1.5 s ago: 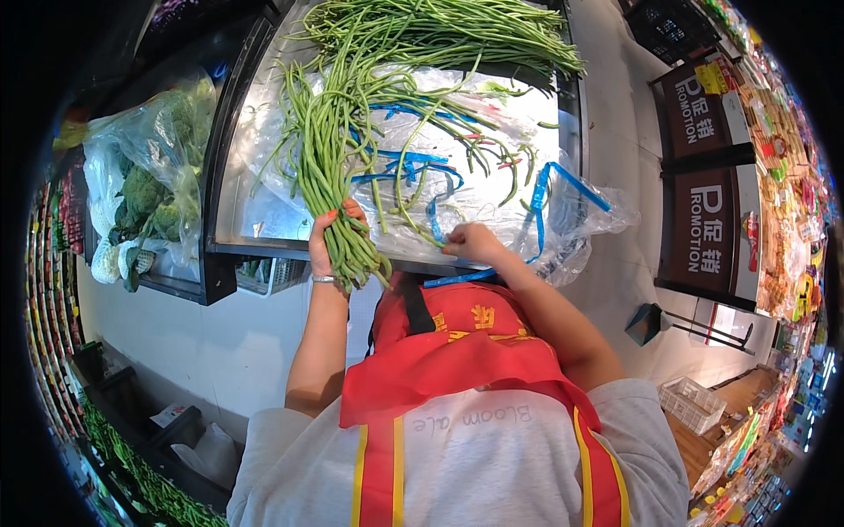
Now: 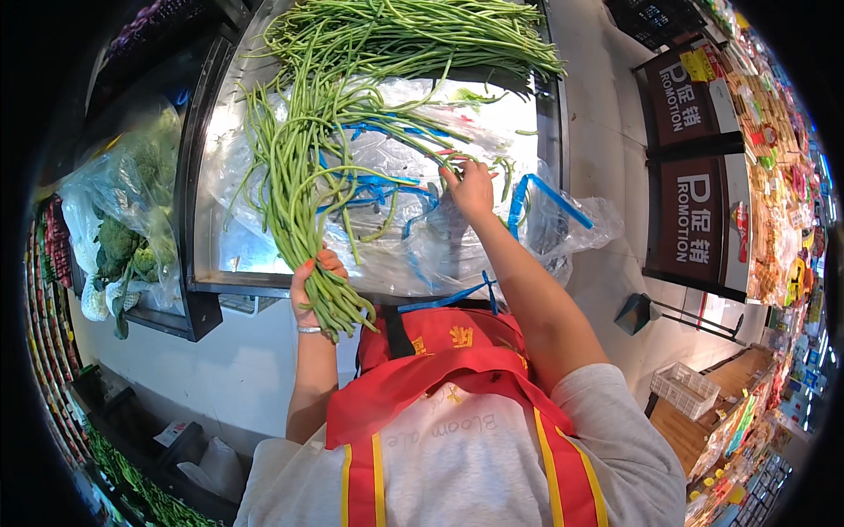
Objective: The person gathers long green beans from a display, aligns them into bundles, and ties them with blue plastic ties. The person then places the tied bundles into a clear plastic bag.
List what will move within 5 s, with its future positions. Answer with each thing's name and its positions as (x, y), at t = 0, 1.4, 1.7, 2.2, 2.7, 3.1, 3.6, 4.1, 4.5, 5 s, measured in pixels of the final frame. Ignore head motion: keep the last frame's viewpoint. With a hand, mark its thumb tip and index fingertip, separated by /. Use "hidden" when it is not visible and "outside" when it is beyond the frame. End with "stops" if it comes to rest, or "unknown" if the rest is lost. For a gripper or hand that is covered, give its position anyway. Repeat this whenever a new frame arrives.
bundle of long green beans: (293, 198) (191, 165) hidden hidden (151, 79) (161, 80) (154, 105) (99, 127) (90, 127) hidden
tangled blue plastic ties: (372, 188) (372, 188) (372, 188) (372, 188) (372, 188) (382, 192) (467, 218) stops
long folded blue plastic tie: (530, 180) (530, 180) (530, 180) (530, 180) (530, 180) (530, 180) (556, 191) (530, 170) stops
handful of loose green beans: (396, 128) (396, 128) (396, 128) (396, 128) (344, 99) (327, 138) (439, 173) (444, 184) stops
left hand: (308, 264)/(323, 242) (165, 262)/(210, 190) unknown
right hand: (447, 173)/(460, 169) (423, 198)/(425, 183) (420, 180)/(427, 166) (405, 148)/(421, 127) (324, 138)/(362, 115) (321, 175)/(324, 142) (494, 211)/(469, 182) (350, 172)/(347, 160) (497, 101)/(486, 79) (428, 206)/(417, 197)

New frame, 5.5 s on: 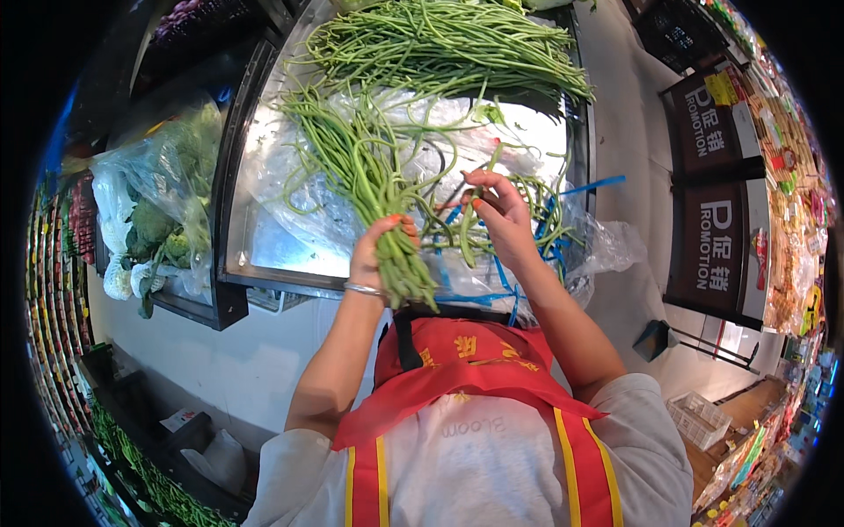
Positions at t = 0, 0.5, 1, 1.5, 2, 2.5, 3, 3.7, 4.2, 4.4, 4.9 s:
bundle of long green beans: (369, 184) (379, 191) (338, 191) (320, 193) (329, 189) (337, 190) (346, 196) (352, 202) (387, 200) (386, 203) (391, 207)
handful of loose green beans: (508, 224) (508, 224) (508, 224) (485, 236) (489, 265) stops
single long green bean: hidden hidden hidden (500, 226) (581, 173) (572, 156) (503, 178) (495, 212) (429, 192) (418, 195) hidden
left hand: (394, 218)/(407, 219) (399, 237)/(414, 224) (338, 237)/(363, 208) (305, 236)/(331, 205) (311, 238)/(336, 210) (324, 235)/(348, 213) (337, 238)/(360, 216) (352, 237)/(372, 219) (396, 242)/(433, 223) (396, 246)/(425, 227) (401, 258)/(424, 237)
right hand: (475, 202)/(472, 184) (405, 218)/(390, 195) (548, 194)/(548, 185) (529, 238)/(526, 236) (599, 180)/(572, 157) (582, 123)/(559, 111) (532, 247)/(535, 263) (521, 243)/(504, 248) (439, 261)/(432, 234) (436, 266)/(438, 261) (432, 283)/(433, 265)

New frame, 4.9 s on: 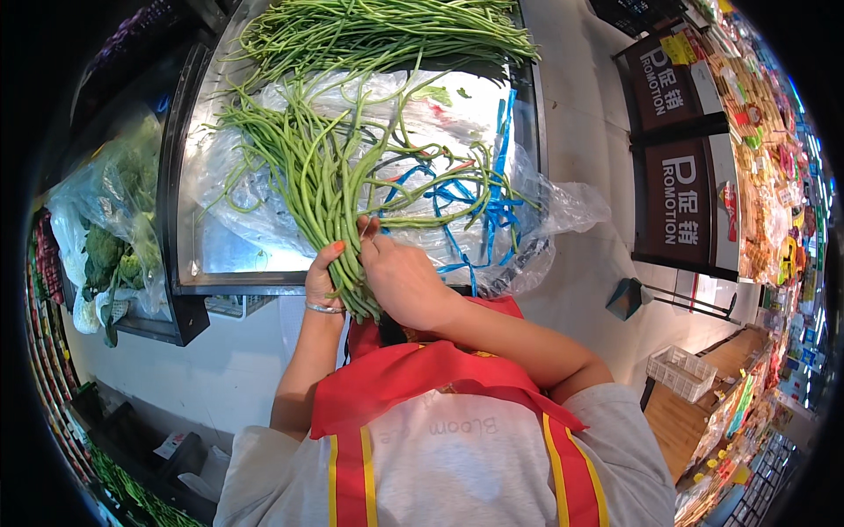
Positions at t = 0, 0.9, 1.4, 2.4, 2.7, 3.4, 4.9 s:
bundle of long green beans: (323, 191) (289, 203) (295, 187) (329, 174) (324, 179) (335, 200) (337, 200)
left hand: (339, 243)/(362, 217) (299, 250)/(317, 226) (314, 243)/(333, 229) (360, 221)/(347, 206) (365, 214)/(360, 201) (265, 256)/(254, 257) (343, 237)/(339, 231)
right hand: (375, 265)/(374, 245) (421, 191)/(421, 179) (329, 231)/(297, 198) (335, 245)/(341, 219) (349, 250)/(349, 230) (365, 244)/(354, 248) (362, 236)/(352, 242)

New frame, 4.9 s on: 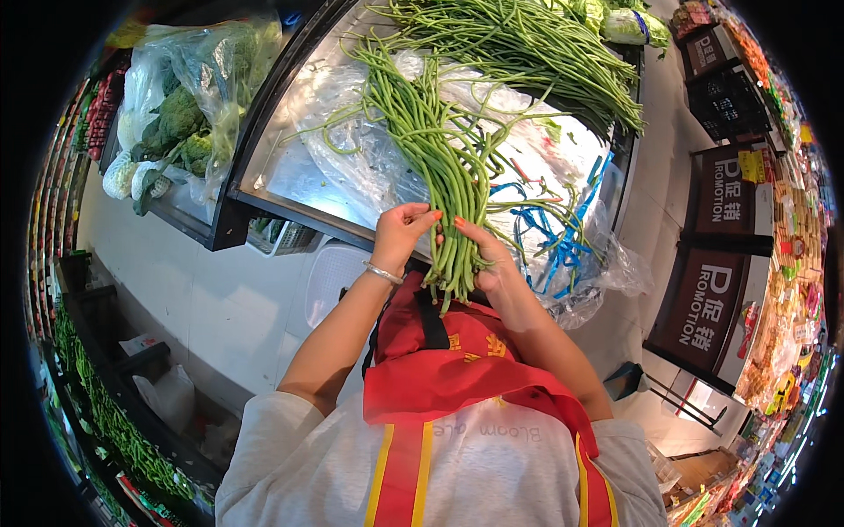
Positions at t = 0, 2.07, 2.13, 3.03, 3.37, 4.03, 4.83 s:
bundle of long green beans: (448, 178) (449, 181) (449, 181) (448, 174) (458, 165) (471, 170) (477, 158)
left hand: (437, 213)/(432, 207) (391, 229)/(396, 230) (359, 223)/(370, 218) (415, 229)/(459, 236) (486, 219)/(494, 207) (498, 212)/(509, 205) (529, 203)/(539, 212)
right hand: (458, 219)/(444, 222) (470, 229)/(450, 227) (471, 229)/(450, 227) (456, 239)/(448, 222) (467, 249)/(496, 194) (508, 206)/(501, 188) (519, 239)/(524, 234)

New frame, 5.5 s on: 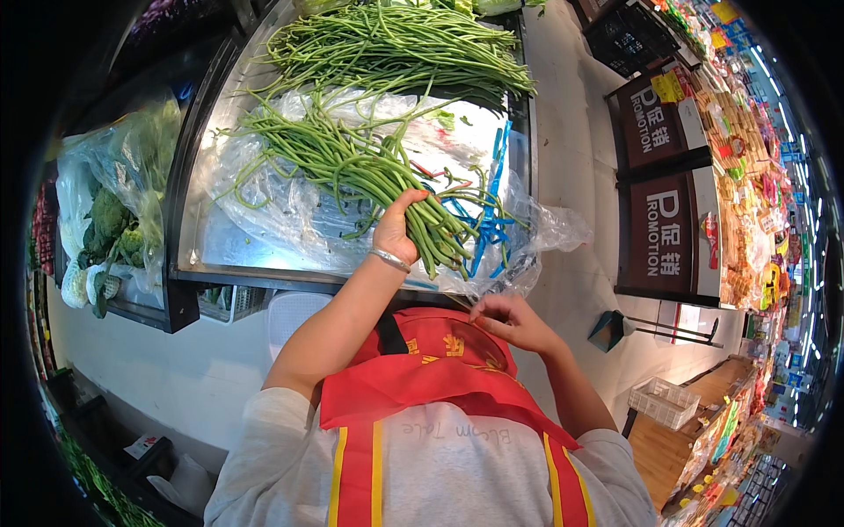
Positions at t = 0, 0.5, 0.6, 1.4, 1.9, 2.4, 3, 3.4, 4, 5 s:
bundle of long green beans: (376, 174) (365, 175) (373, 172) (352, 180) (366, 185) (367, 183) (364, 168) (364, 172) (350, 207) (338, 205)
handful of loose green beans: (468, 198) (468, 198) (468, 198) (468, 198) (468, 198) (468, 198) (468, 198) (468, 198) (460, 195) (435, 203)
left hand: (423, 192)/(428, 193) (421, 197)/(426, 199) (427, 197)/(432, 199) (421, 212)/(426, 213) (433, 225)/(435, 228) (400, 203)/(410, 209) (388, 174)/(403, 182) (386, 195)/(401, 199) (352, 257)/(374, 251) (339, 268)/(320, 238)
right hand: (481, 321)/(482, 321) (475, 253)/(495, 263) (475, 257)/(493, 273) (500, 269)/(486, 271) (412, 161)/(392, 145) (513, 292)/(505, 285) (463, 323)/(456, 295) (485, 221)/(500, 220) (423, 238)/(440, 240) (343, 253)/(337, 254)

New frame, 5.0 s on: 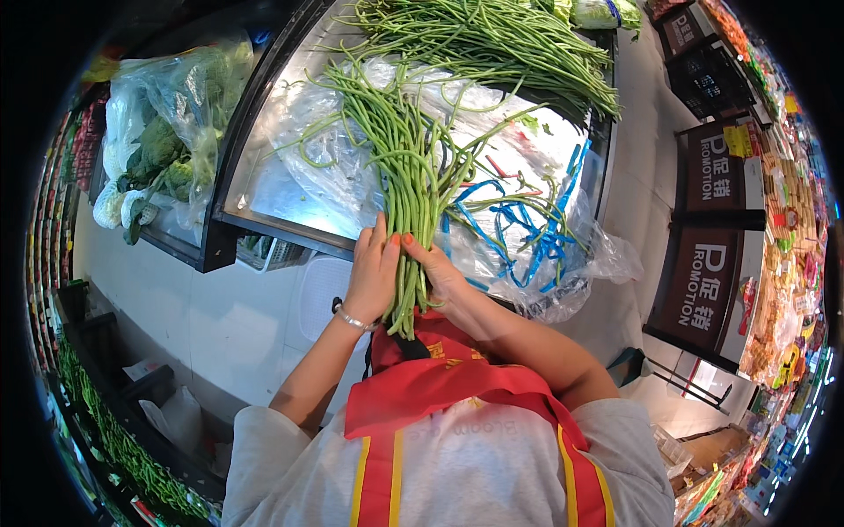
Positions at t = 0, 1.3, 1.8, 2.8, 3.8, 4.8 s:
bundle of long green beans: (410, 184) (367, 191) (377, 188) (373, 197) (370, 195) (423, 194)
left hand: (397, 248)/(384, 213) (367, 312)/(360, 304) (370, 295)/(363, 278) (361, 328)/(358, 311) (285, 301)/(293, 291) (362, 223)/(428, 226)
right hand: (405, 234)/(397, 233) (338, 230)/(335, 239) (354, 220)/(339, 236) (359, 224)/(338, 243) (346, 270)/(341, 263) (459, 269)/(441, 263)

